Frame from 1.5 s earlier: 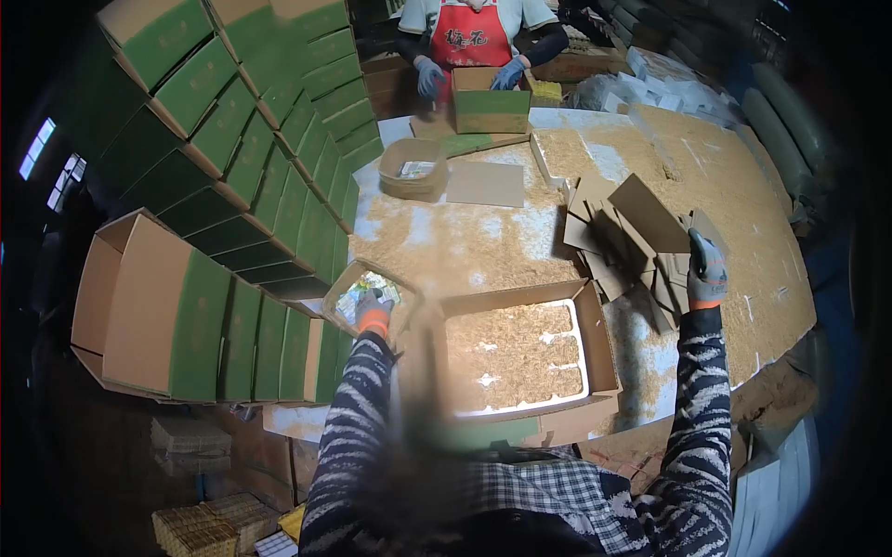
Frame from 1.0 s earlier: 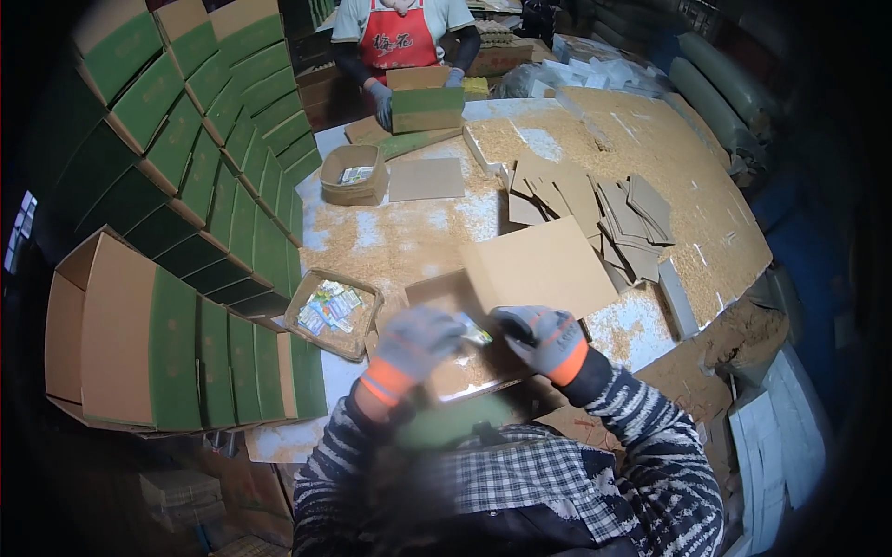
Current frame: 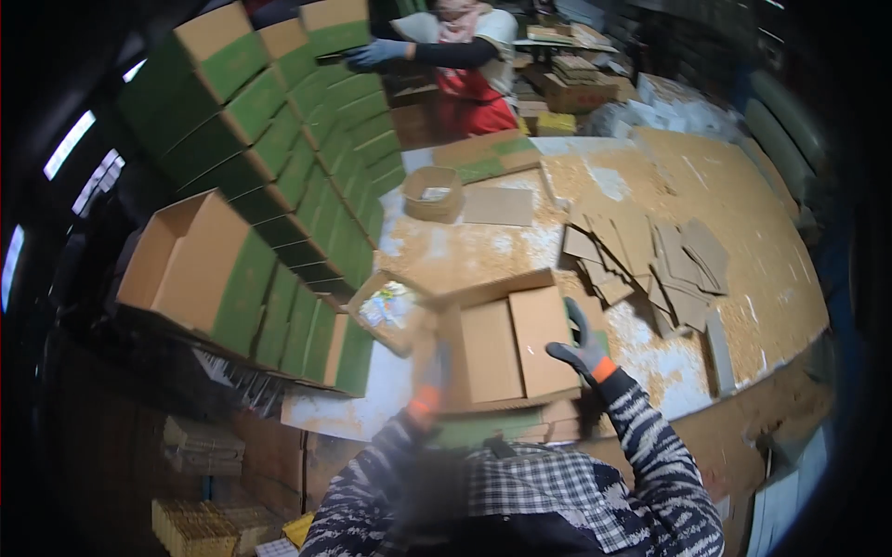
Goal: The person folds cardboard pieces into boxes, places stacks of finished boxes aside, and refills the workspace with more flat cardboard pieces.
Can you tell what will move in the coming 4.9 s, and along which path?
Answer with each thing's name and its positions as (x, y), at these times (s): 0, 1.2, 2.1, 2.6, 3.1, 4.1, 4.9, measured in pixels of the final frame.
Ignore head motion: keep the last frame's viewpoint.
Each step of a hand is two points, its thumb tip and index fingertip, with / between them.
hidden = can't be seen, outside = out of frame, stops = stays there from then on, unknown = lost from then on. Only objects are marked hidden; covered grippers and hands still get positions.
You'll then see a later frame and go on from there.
green and brown cardboard box: (502, 345) (181, 236) stops
green and brown cardboard box: hidden (521, 366) (510, 339) (536, 349) (511, 316) (541, 350) (519, 341)
white foam tray of husks: hidden (749, 350) (749, 350) (749, 350) (749, 350) (730, 333) (535, 331)
left hand: (445, 345)/(460, 338) (465, 365)/(458, 330) (476, 276)/(479, 273) (517, 329)/(533, 314) (500, 347)/(512, 318) (504, 313)/(496, 286) (460, 330)/(451, 288)
right hand: (550, 348)/(568, 302) (484, 411)/(487, 372) (568, 378)/(577, 366) (554, 397)/(544, 353) (530, 384)/(529, 370) (744, 401)/(764, 366) (585, 294)/(584, 272)

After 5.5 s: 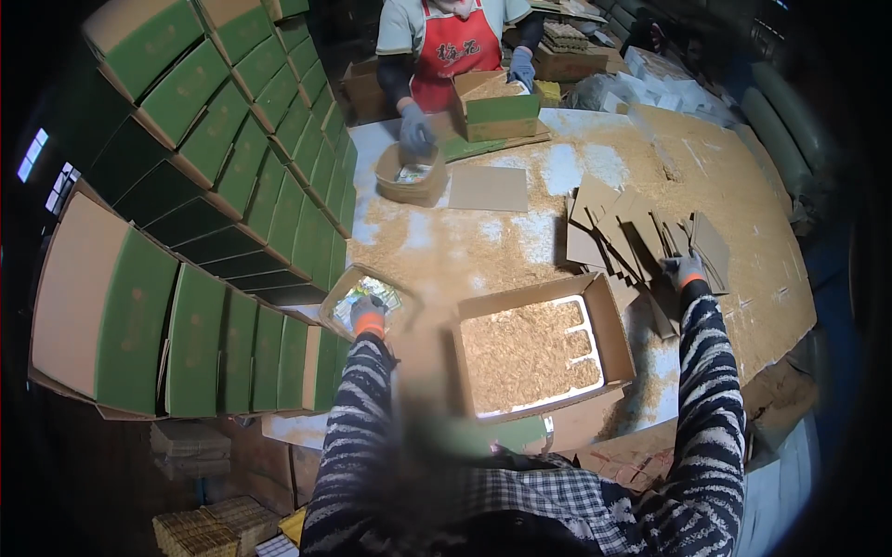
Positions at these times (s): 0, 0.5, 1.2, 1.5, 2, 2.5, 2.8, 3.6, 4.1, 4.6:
green and brown cardboard box: (541, 348) (541, 348) (509, 346) (447, 335) (37, 267) (62, 286) stops
green and brown cardboard box: hidden hidden hidden hidden (428, 473) (507, 394) (514, 405) (566, 390) (574, 351) (560, 386)
brown cardboard sheet: (655, 248) (568, 316) (490, 350) (490, 350) (490, 350) hidden hidden hidden hidden hidden
left hand: (384, 305)/(377, 304) (487, 350)/(490, 323) (466, 368)/(456, 353) (300, 428)/(283, 332) (76, 349)/(60, 344) (439, 380)/(424, 342) (456, 372)/(446, 340) (501, 369)/(525, 354) (398, 328)/(400, 309) (502, 427)/(509, 421)
right hand: (664, 274)/(661, 264) (518, 380)/(521, 364) (552, 356)/(567, 312) (565, 332)/(566, 241) (27, 297)/(73, 210) (481, 419)/(477, 380) (531, 413)/(544, 368) (551, 411)/(563, 370) (570, 364)/(574, 310) (692, 361)/(711, 355)

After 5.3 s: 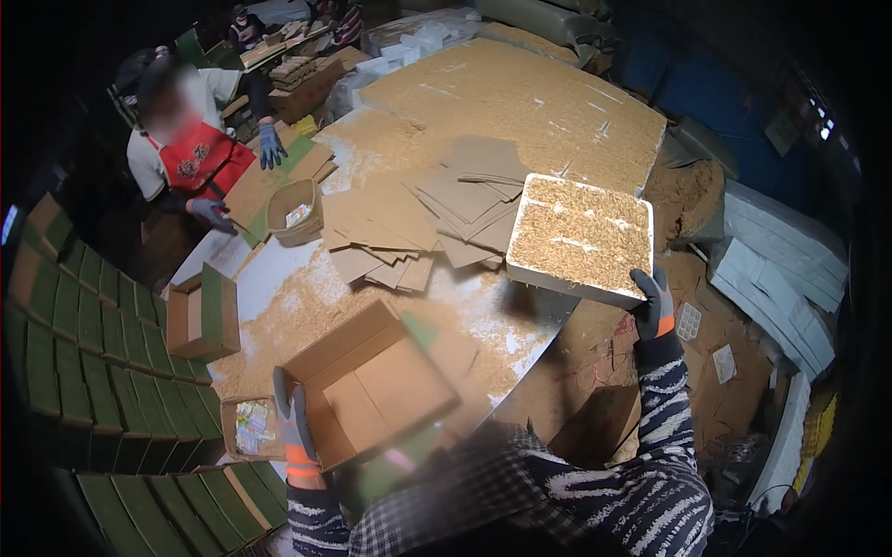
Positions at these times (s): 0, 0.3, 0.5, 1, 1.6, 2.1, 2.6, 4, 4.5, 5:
white foam tray of husks: (581, 240) (385, 325) (337, 376) (361, 385) (361, 385) hidden hidden hidden hidden hidden
brown cardboard sheet: hidden hidden hidden (420, 216) (427, 176) (362, 366) (375, 376) hidden hidden hidden
left hand: (297, 393)/(283, 370) (298, 380)/(290, 362) (302, 398)/(278, 374) (292, 399)/(272, 378) (263, 412)/(262, 414) (296, 405)/(282, 389) (345, 410)/(325, 393) unknown
right hand: (634, 286)/(630, 272) (468, 309)/(486, 277) (381, 349)/(383, 295) (391, 260)/(369, 226) (443, 190)/(438, 183) (354, 429)/(358, 420) (410, 349)/(412, 307) unknown

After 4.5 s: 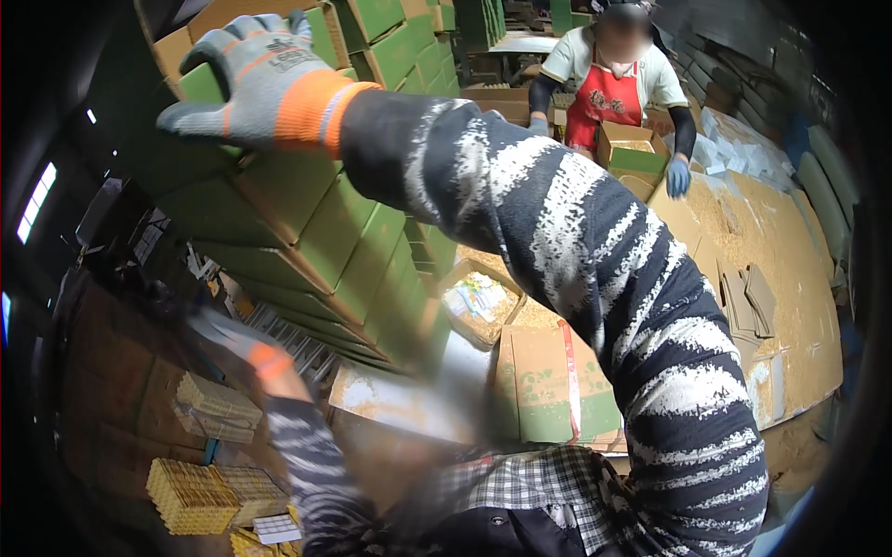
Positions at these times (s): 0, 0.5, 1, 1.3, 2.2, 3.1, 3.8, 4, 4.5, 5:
green and brown cardboard box: (209, 91) (237, 62) (398, 19) stops
green and brown cardboard box: (557, 387) (557, 387) (557, 387) (578, 377) (632, 399) (613, 399) (612, 414) (620, 392) (605, 407) (604, 407)
bundle of flat cardboard boxes: (557, 390) (557, 390) (557, 390) (584, 378) (656, 394) (612, 403) (605, 416) (607, 395) (590, 413) (583, 412)
red plastic strap: (571, 379) (571, 379) (571, 379) (571, 379) (650, 389) (578, 407) (556, 384) (571, 400) (538, 416) hidden
white plastic strap: (626, 381) (626, 381) (626, 381) (626, 381) (695, 357) (697, 368) (694, 406) (697, 360) (691, 363) (691, 366)
left hand: (211, 296)/(189, 289) (385, 332)/(368, 315) (375, 345)/(359, 331) (483, 389)/(482, 375) (609, 361)/(601, 341) (535, 369)/(533, 338) (514, 400)/(516, 383) (539, 348)/(547, 329) (501, 390)/(497, 383) (532, 383)/(517, 356)
right hand: (164, 148)/(191, 63) (179, 99)/(217, 31) (464, 161)/(463, 86) (631, 380)/(657, 352) (674, 375)/(676, 372) (700, 397)/(705, 375) (690, 441)/(698, 424) (700, 378)/(711, 358) (693, 381)/(691, 371) (683, 381)/(680, 375)

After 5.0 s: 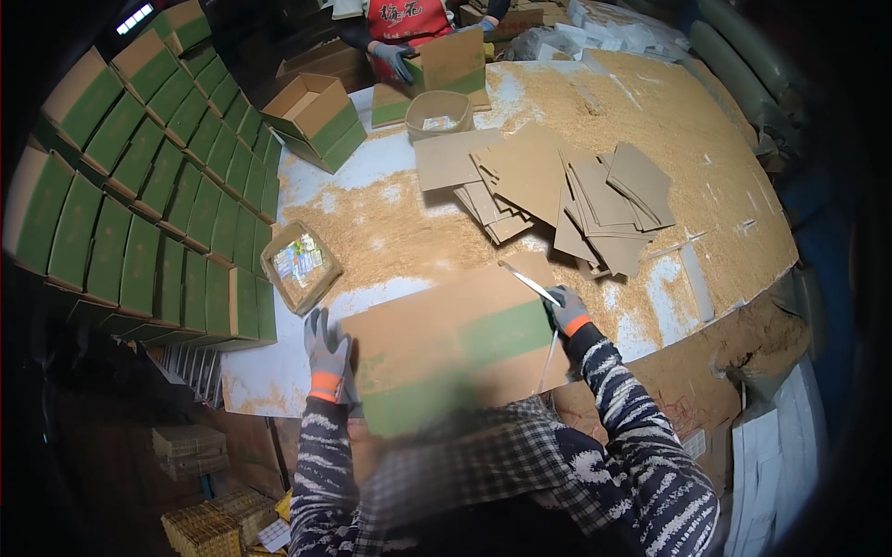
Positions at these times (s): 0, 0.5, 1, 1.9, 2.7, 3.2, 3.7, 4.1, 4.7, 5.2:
green and brown cardboard box: (453, 348) (454, 352) (446, 309) (449, 270) (455, 309) (495, 287) (476, 305) (492, 307) stops
white foam tray of husks: hidden hidden (733, 283) (733, 283) (704, 280) (684, 202) (475, 283) (481, 311) (488, 310) hidden
brown cardboard sheet: hidden hidden hidden hidden hidden hidden hidden (513, 163) (535, 167) (471, 305)
small colorful packet: hidden hidden hidden hidden hidden hidden hidden (303, 257) (387, 296) hidden
left hand: (351, 346)/(329, 324) (363, 342)/(352, 313) (341, 282)/(343, 264) (361, 308)/(361, 285) (368, 330)/(352, 302) (434, 294)/(420, 263) (361, 270)/(352, 256) (317, 260)/(305, 259) (388, 296)/(388, 281) (344, 297)/(373, 266)
right hand: (551, 299)/(547, 292) (555, 258)/(564, 215) (502, 357)/(500, 338) (471, 309)/(470, 273) (709, 295)/(711, 310) (728, 264)/(734, 243) (549, 267)/(550, 222) (551, 301)/(557, 281) (533, 213)/(539, 191) (535, 281)/(529, 282)

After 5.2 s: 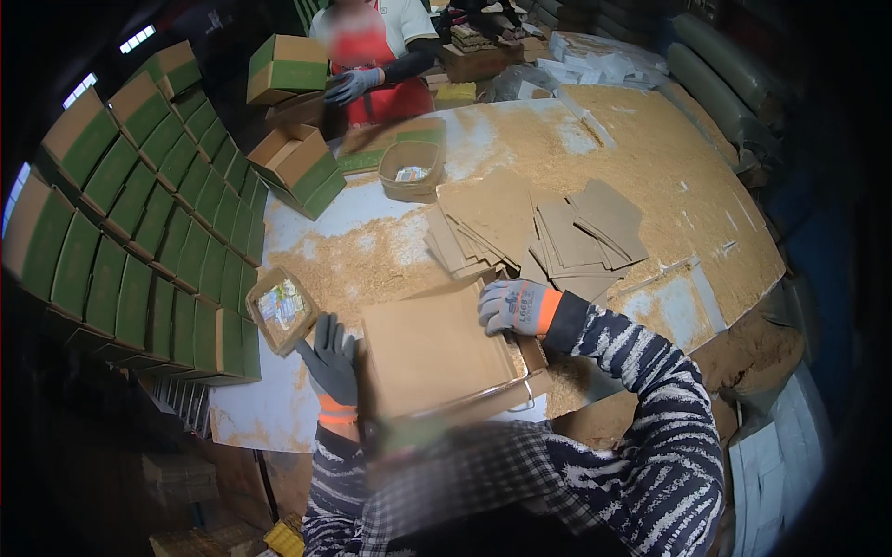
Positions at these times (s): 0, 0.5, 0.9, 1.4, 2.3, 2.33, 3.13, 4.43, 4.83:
green and brown cardboard box: (449, 355) (449, 355) (402, 383) (263, 409) (247, 399) stops
green and brown cardboard box: (444, 381) (444, 381) (444, 381) (444, 381) (412, 341) (411, 340) (425, 346) (374, 364) (405, 353)
white foam tray of husks: hidden hidden hidden hidden hidden hidden (653, 269) (670, 267) (708, 299)
left hand: (317, 338)/(345, 311) (367, 370)/(355, 344) (351, 404)/(346, 386) (277, 455)/(257, 444) (339, 356)/(330, 334) (334, 357)/(328, 337) (380, 344)/(392, 326) (323, 349)/(313, 314) (350, 329)/(339, 299)
right hand: (496, 326)/(491, 327) (527, 318)/(522, 275) (441, 358)/(456, 299) (297, 396)/(295, 372) (419, 358)/(410, 328) (423, 365)/(413, 340) (436, 412)/(405, 378) (659, 290)/(678, 304) (736, 337)/(748, 316)

